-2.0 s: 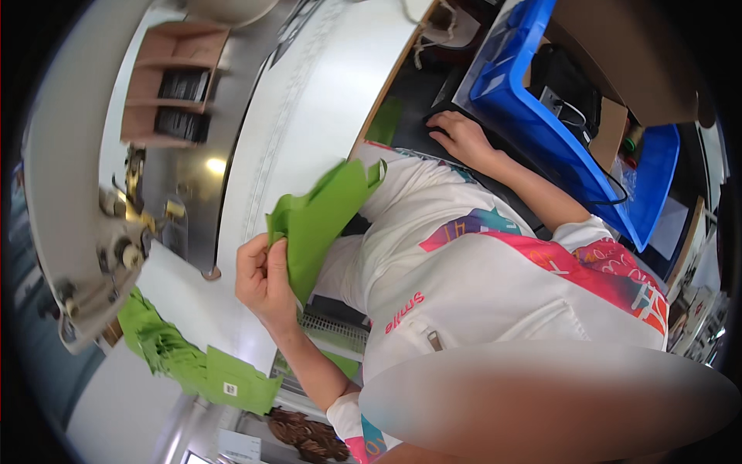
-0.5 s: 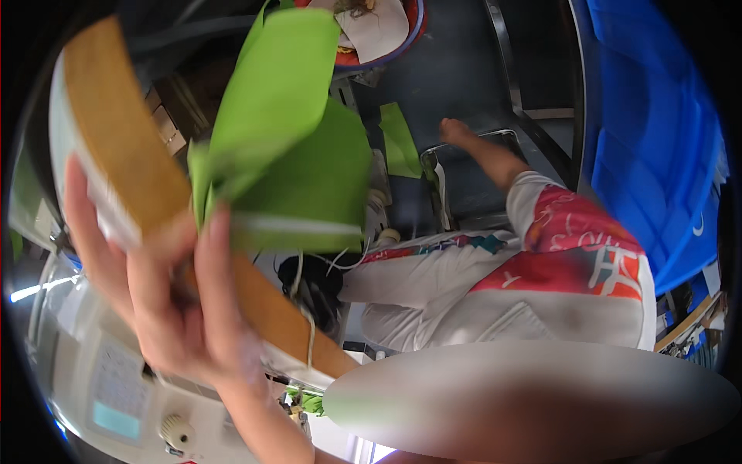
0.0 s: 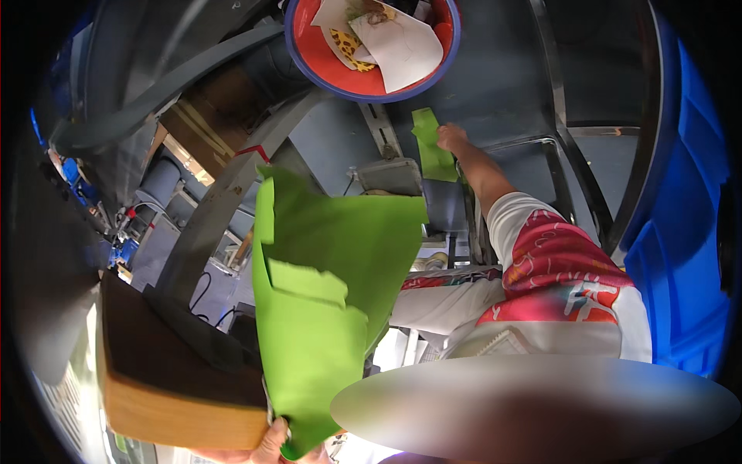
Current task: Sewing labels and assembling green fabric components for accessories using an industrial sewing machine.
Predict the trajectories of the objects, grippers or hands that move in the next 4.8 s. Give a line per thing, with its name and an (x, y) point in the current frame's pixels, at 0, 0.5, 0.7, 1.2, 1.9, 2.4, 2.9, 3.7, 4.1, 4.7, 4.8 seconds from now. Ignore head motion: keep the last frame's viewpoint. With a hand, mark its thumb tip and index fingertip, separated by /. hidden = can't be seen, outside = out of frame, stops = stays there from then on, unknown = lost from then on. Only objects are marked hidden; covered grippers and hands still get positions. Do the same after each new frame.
green fabric panel with white zipper: (325, 290) (334, 293) (334, 293) (336, 291) (462, 433) (456, 306) (464, 293) (430, 309) (425, 306) stops
second green fabric panel: (434, 147) (433, 148) (433, 148) (413, 138) (408, 263) (399, 360) (444, 315) stops
left hand: (253, 328)/(247, 332) (261, 280)/(254, 282) (263, 270)/(254, 269) (287, 308)/(278, 310) (436, 415)/(432, 412) (442, 308)/(438, 303) (436, 294)/(430, 289) (414, 329)/(412, 329) (415, 321)/(412, 320) (414, 312)/(410, 312) (413, 313)/(410, 313)
right hand: (442, 139)/(439, 129) (434, 130)/(434, 123) (431, 128)/(432, 122) (417, 140)/(419, 140) (420, 150)/(421, 152) (426, 378)/(424, 380) (441, 353)/(434, 351) (577, 113)/(573, 96) (525, 120)/(519, 102) (423, 219)/(421, 208) (421, 256)/(425, 245)

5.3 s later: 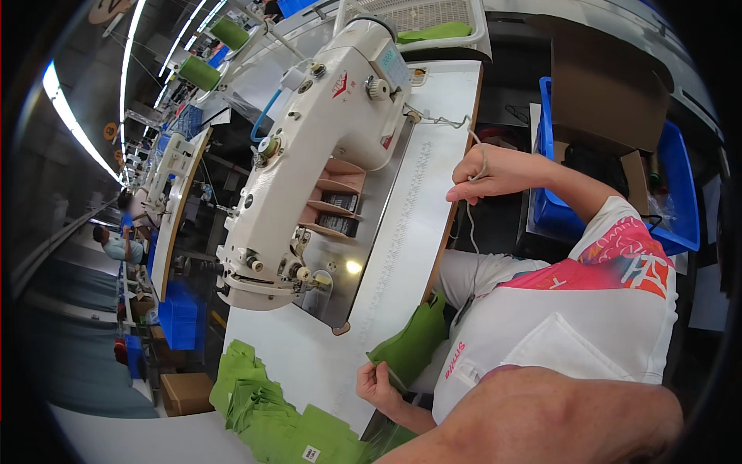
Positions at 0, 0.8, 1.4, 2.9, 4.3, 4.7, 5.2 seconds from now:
green fabric panel with white zipper: (414, 340) (417, 336) (413, 331) (399, 314) (402, 318) stops
thread snips on a beige cord: (460, 311) (456, 275) (492, 177) hidden hidden hidden hidden
left hand: (380, 362)/(377, 360) (392, 355)/(387, 354) (394, 350)/(390, 349) (382, 323)/(375, 322) (381, 328)/(374, 322) (381, 328)/(376, 323) (377, 332)/(370, 327)
right hand: (450, 200)/(476, 206) (469, 182)/(495, 195) (489, 181)/(493, 176) (384, 313)/(385, 308) (386, 311)/(392, 308) (380, 313)/(387, 310) (380, 315)/(384, 314)

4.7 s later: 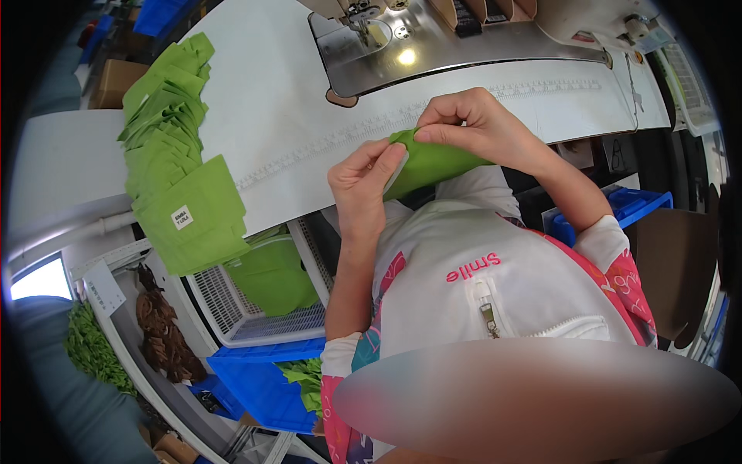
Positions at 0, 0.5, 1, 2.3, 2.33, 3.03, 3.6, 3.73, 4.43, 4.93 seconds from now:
green fabric panel with white zipper: (429, 161) (426, 163) (427, 164) (295, 180) (297, 173) (317, 131) (317, 126) (315, 118) (318, 112) (316, 111)
left hand: (398, 148)/(396, 137) (388, 147)/(384, 132) (391, 151)/(388, 137) (323, 93)/(320, 91) (333, 86)/(330, 84) (361, 56)/(353, 56) (356, 54)/(351, 55) (358, 45)/(354, 41) (363, 41)/(353, 26) (360, 39)/(352, 27)
right hand: (422, 135)/(425, 138) (421, 138)/(422, 139) (426, 139)/(424, 137) (367, 127)/(352, 115) (372, 118)/(356, 106) (396, 77)/(383, 65) (391, 72)/(392, 66) (390, 68)/(390, 61) stops

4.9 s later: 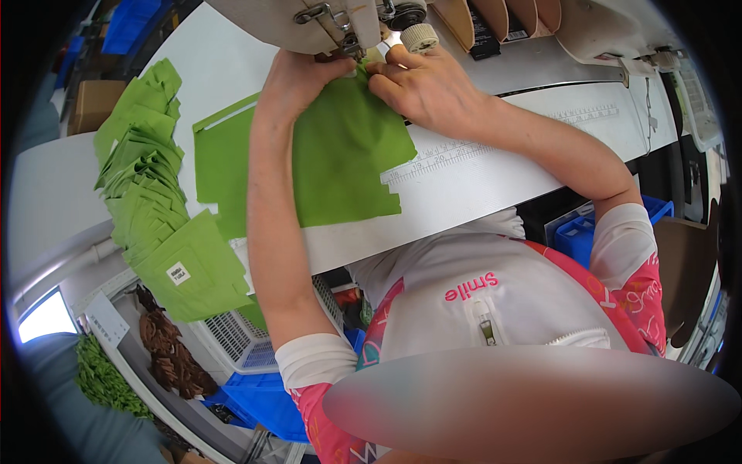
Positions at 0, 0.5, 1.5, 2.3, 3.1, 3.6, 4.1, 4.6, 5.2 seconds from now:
green fabric panel with white zipper: (307, 157) (304, 153) (292, 146) (289, 144) (292, 152) (289, 150) (290, 148) (293, 144) (286, 147)
left hand: (351, 61)/(339, 45) (341, 81)/(325, 58) (365, 127)/(361, 116) (372, 169)/(362, 153) (368, 163)/(366, 151) (363, 165)/(370, 155) (367, 164)/(370, 154) (369, 161)/(369, 148) (339, 131)/(362, 86)
right hand: (390, 93)/(390, 86) (392, 94)/(391, 87) (405, 137)/(394, 128) (395, 144)/(381, 136) (431, 146)/(403, 147) (427, 150)/(408, 148) (424, 134)/(408, 129) (407, 156)/(394, 130) (392, 129)/(395, 119)

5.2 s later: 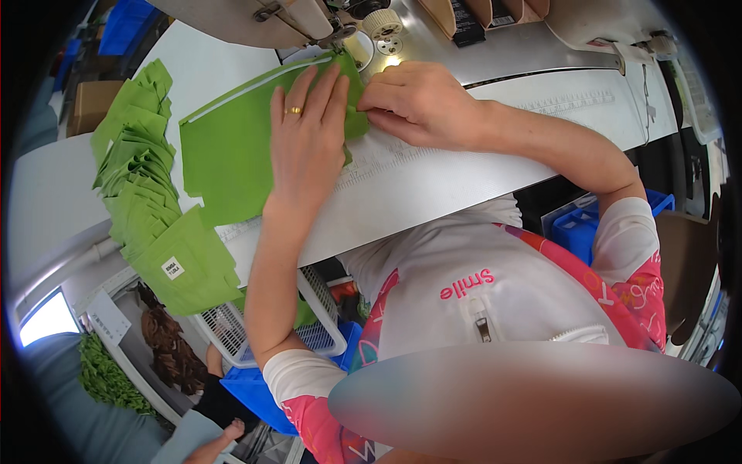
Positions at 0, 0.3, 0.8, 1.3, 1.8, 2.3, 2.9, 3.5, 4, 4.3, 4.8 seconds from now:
black printed care label: hidden hidden hidden hidden hidden hidden hidden (462, 34) (458, 28) (443, 87) (445, 95)
left hand: (323, 122)/(343, 77) (317, 118)/(344, 77) (321, 121)/(353, 75) (322, 122)/(353, 71) (331, 115)/(350, 69) (337, 111)/(352, 73) (325, 104)/(344, 66) (378, 120)/(373, 74) (484, 132)/(489, 110) (454, 71)/(468, 66) (454, 78)/(468, 69)
right hand: (374, 119)/(377, 108) (384, 103)/(373, 95) (380, 65)/(358, 59) (376, 66)/(359, 55) (383, 58)/(372, 44) (382, 59)/(366, 46) (378, 63)/(359, 52) (478, 36)/(475, 28) (479, 24)/(477, 18) (488, 107)/(486, 95) (514, 25)/(513, 18)

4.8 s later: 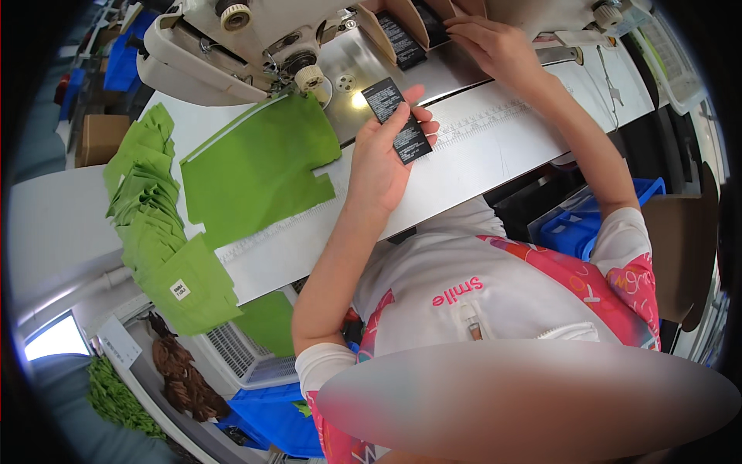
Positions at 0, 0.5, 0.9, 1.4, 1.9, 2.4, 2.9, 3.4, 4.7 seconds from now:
green fabric panel with white zipper: (257, 165) (257, 165) (257, 165) (257, 165) (257, 165) (257, 165) (257, 165) (257, 165) (235, 151)
black printed care label: (397, 121) (392, 142) (401, 144) (399, 146) (397, 180) (382, 180) (386, 171) (385, 170) (303, 129)
black printed care label: hidden hidden (455, 10) (453, 17) (400, 155) (386, 177) (389, 168) (389, 168) (305, 125)
left hand: (400, 104)/(417, 93) (375, 116)/(403, 104) (387, 118)/(414, 108) (388, 118)/(419, 110) (407, 166)/(421, 158) (365, 201)/(357, 184) (364, 192)/(358, 181) (381, 182)/(371, 168) (295, 123)/(297, 123)
right hand: (457, 42)/(454, 36) (482, 82)/(483, 76) (480, 8)/outside (477, 49)/(471, 41) (430, 151)/(428, 133) (423, 165)/(417, 158) (422, 163)/(419, 156) (419, 166)/(415, 160) (353, 156)/(331, 139)

